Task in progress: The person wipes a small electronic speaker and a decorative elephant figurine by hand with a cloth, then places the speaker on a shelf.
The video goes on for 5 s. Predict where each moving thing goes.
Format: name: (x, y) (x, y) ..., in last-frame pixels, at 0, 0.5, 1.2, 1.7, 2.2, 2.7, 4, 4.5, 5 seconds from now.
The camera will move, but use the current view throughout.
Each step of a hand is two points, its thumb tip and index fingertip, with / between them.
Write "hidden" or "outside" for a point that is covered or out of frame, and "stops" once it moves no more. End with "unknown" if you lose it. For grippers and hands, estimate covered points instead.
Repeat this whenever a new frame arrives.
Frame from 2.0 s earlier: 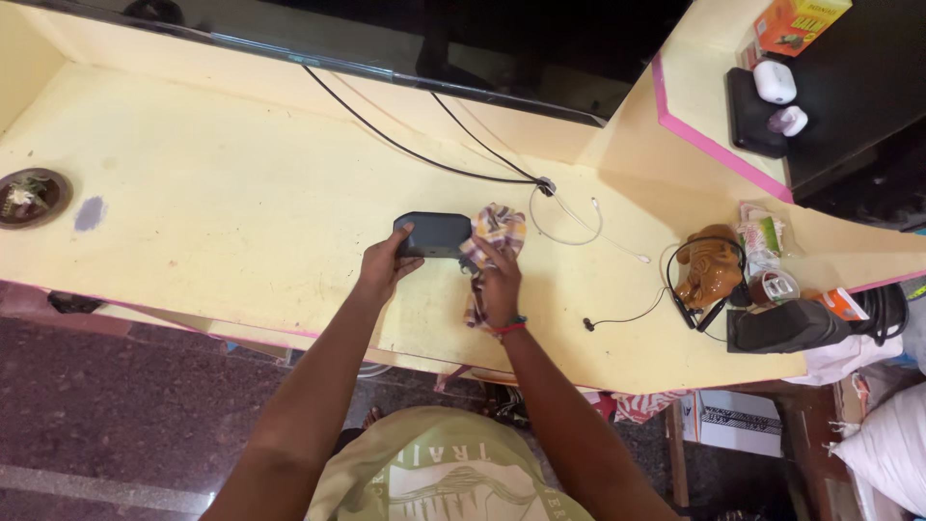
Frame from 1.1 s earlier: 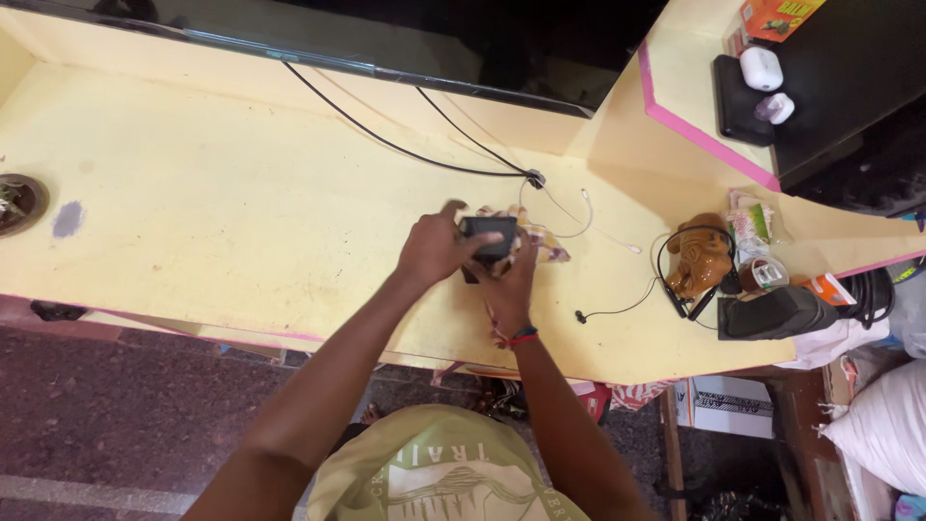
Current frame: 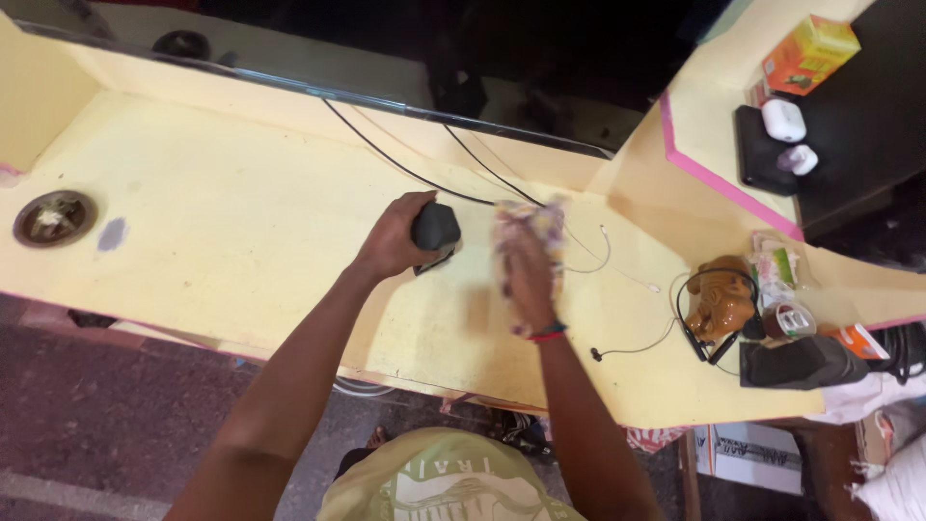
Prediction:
small black speaker: (435, 229) (422, 229) (425, 224) (424, 235) (416, 221) (424, 231) (397, 255) (410, 255) (426, 247)
yellow and purple checked cloth: (528, 246) (454, 240) (473, 262) (488, 249) (438, 258) (450, 262) (454, 287) (460, 287) (454, 306)
left hand: (438, 255)/(433, 190) (433, 255)/(423, 198) (439, 249)/(415, 185) (415, 195)/(430, 199) (412, 183)/(429, 202) (425, 199)/(431, 201) (380, 257)/(384, 246) (384, 245)/(389, 246) (410, 253)/(384, 224)
right hand: (509, 237)/(504, 216) (448, 213)/(441, 196) (484, 253)/(483, 240) (463, 232)/(462, 216) (446, 244)/(440, 242) (470, 237)/(464, 235) (425, 306)/(418, 292) (453, 278)/(465, 261) (457, 282)/(451, 281)

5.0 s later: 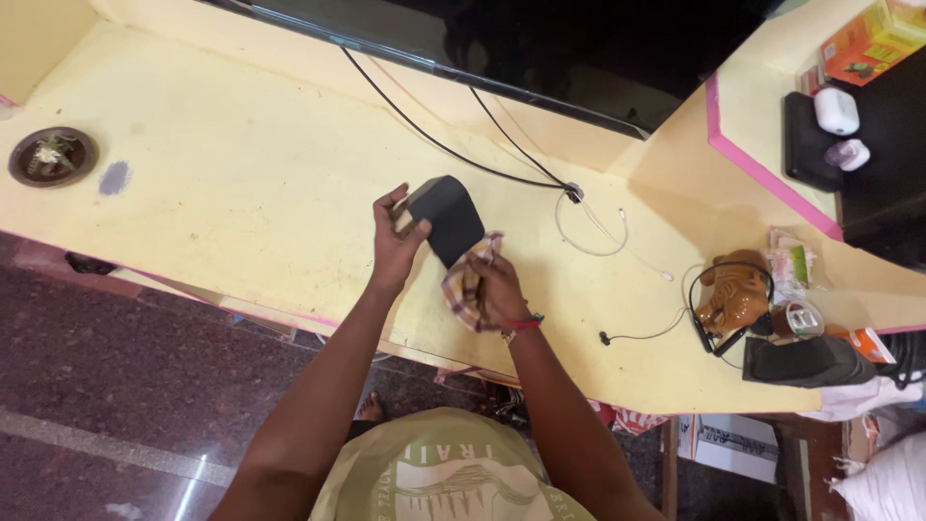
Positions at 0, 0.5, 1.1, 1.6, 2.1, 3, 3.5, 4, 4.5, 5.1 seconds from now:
small black speaker: (447, 219) (435, 224) (430, 212) (432, 220) (433, 213) (424, 209) (432, 217) (442, 225) (445, 233) (476, 254)
yellow and purple checked cloth: (469, 281) (442, 291) (452, 287) (458, 298) (483, 270) (463, 265) (463, 290) (472, 305) (465, 319) (461, 315)
left hand: (430, 224)/(404, 191) (432, 213)/(418, 178) (411, 190)/(401, 163) (413, 207)/(413, 164) (407, 195)/(411, 156) (398, 191)/(399, 156) (410, 204)/(415, 156) (417, 207)/(446, 157) (415, 208)/(457, 163) (449, 226)/(479, 182)
right hand: (473, 257)/(467, 255) (464, 255)/(449, 264) (472, 235)/(468, 217) (477, 245)/(469, 230) (499, 249)/(500, 216) (473, 253)/(476, 249) (473, 254)/(461, 251) (483, 256)/(477, 240) (495, 269)/(479, 242) (529, 217)/(520, 213)

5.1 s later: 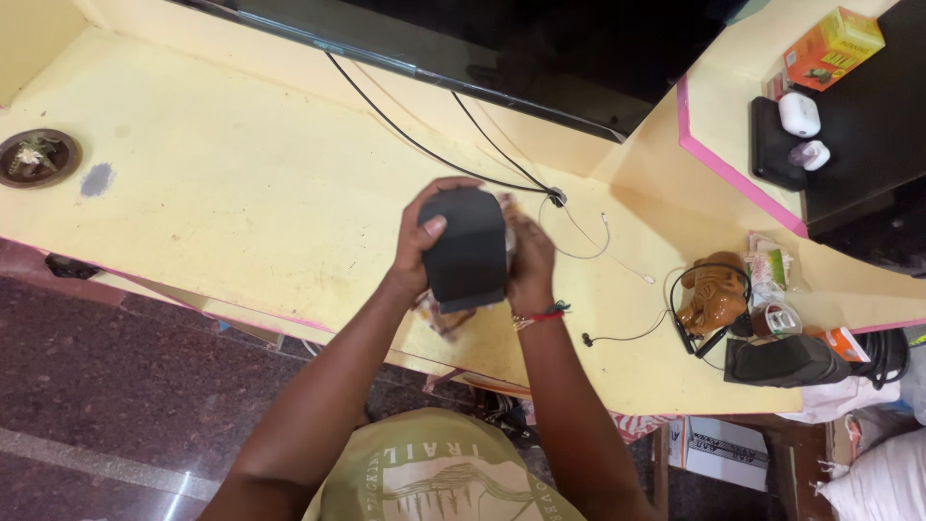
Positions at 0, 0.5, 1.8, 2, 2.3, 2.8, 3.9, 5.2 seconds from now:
small black speaker: (464, 249) (425, 202) (449, 203) (458, 204) (457, 216) (454, 237) (438, 205) (434, 187)
yellow and purple checked cloth: (451, 316) (471, 266) (462, 290) (468, 297) (466, 306) (475, 320) (466, 295) (476, 270)
left hand: (438, 221)/(468, 182) (387, 180)/(402, 144) (438, 191)/(428, 144) (447, 187)/(450, 144) (446, 199)/(455, 158) (436, 206)/(456, 178) (408, 179)/(411, 154) (450, 189)/(419, 147)
right hand: (517, 220)/(508, 216) (492, 233)/(483, 231) (485, 242)/(490, 240) (490, 244)/(493, 241) (488, 254)/(489, 248) (482, 274)/(473, 259) (481, 251)/(485, 226) (486, 235)/(496, 210)

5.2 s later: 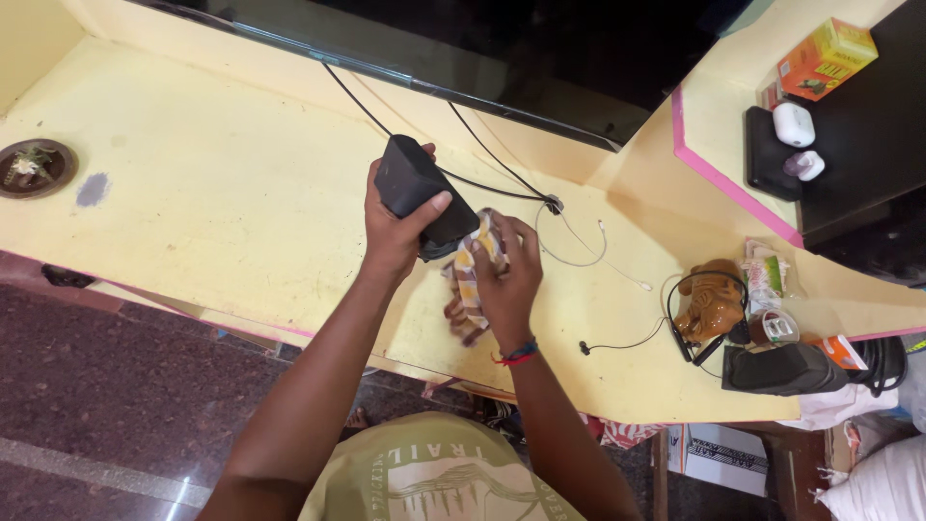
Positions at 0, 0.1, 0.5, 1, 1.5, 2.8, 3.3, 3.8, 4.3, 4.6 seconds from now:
small black speaker: (427, 195) (426, 194) (453, 200) (455, 202) (442, 196) (415, 206) (423, 235) (450, 240) stops
yellow and purple checked cloth: (470, 278) (471, 281) (473, 293) (462, 296) (468, 284) (488, 301) (461, 296) (481, 322) (476, 307) (469, 298)
left hand: (443, 197)/(411, 155) (447, 198)/(414, 155) (482, 213)/(443, 164) (490, 219)/(447, 167) (466, 187)/(424, 166) (412, 180)/(381, 178) (425, 220)/(390, 208) (469, 223)/(428, 208) (457, 221)/(440, 198) (454, 223)/(457, 191)
right hand: (479, 242)/(489, 218) (480, 249)/(483, 225) (479, 251)/(481, 231) (482, 251)/(480, 229) (500, 244)/(490, 218) (505, 254)/(499, 238) (459, 273)/(464, 248) (491, 289)/(491, 274) (481, 270)/(481, 241) (465, 296)/(458, 268)

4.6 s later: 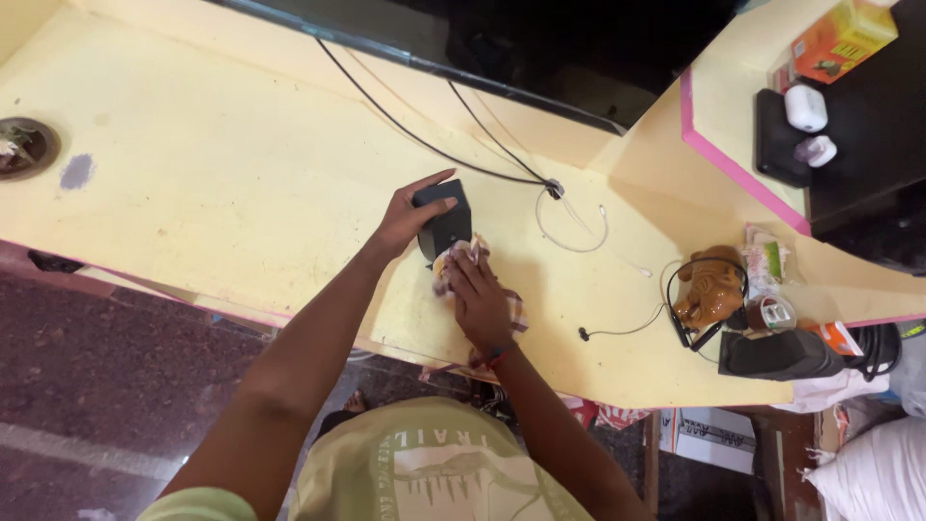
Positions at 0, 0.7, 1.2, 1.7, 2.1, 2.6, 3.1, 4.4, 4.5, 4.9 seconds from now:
yellow and purple checked cloth: (466, 281) (501, 293) (488, 286) (477, 290) (464, 275) (468, 281) (480, 289) (488, 287) (483, 293) (495, 296)
left hand: (451, 204)/(454, 171) (438, 185)/(445, 170) (447, 200)/(450, 178) (448, 197)/(452, 181) (439, 197)/(444, 180) (448, 202)/(449, 182) (457, 208)/(461, 183) (458, 205)/(455, 182) (450, 201)/(449, 181) (421, 184)/(421, 178)
right hand: (462, 279)/(455, 250) (520, 253)/(529, 233) (499, 238)/(492, 234) (478, 269)/(471, 252) (473, 259)/(468, 246) (485, 259)/(479, 244) (494, 258)/(491, 248) (487, 259)/(486, 247) (476, 275)/(473, 251) (524, 270)/(527, 254)

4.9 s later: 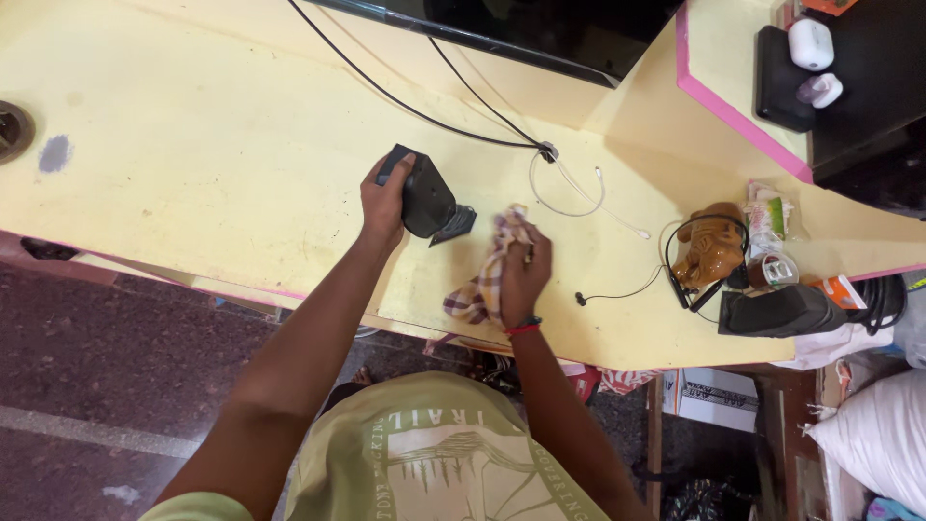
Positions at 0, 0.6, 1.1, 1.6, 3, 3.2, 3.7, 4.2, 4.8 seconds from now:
small black speaker: (422, 194) (443, 184) (446, 178) (461, 182) (454, 171) (444, 175) (416, 179) (412, 188) (417, 197)
yellow and purple checked cloth: (489, 274) (454, 281) (450, 278) (462, 284) (478, 265) (468, 264) (458, 252) (452, 248) (476, 240)
left hand: (409, 159)/(409, 153) (453, 150)/(414, 131) (463, 151)/(409, 127) (489, 169)/(441, 121) (475, 146)/(422, 115) (458, 143)/(407, 117) (418, 148)/(388, 130) (414, 168)/(382, 131) (420, 183)/(387, 133)
right hand: (518, 246)/(521, 229) (474, 237)/(472, 223) (459, 230)/(463, 226) (474, 232)/(463, 237) (458, 238)/(467, 218) (459, 240)/(465, 227) (459, 211)/(462, 201) (466, 206)/(459, 195) (504, 200)/(505, 184)

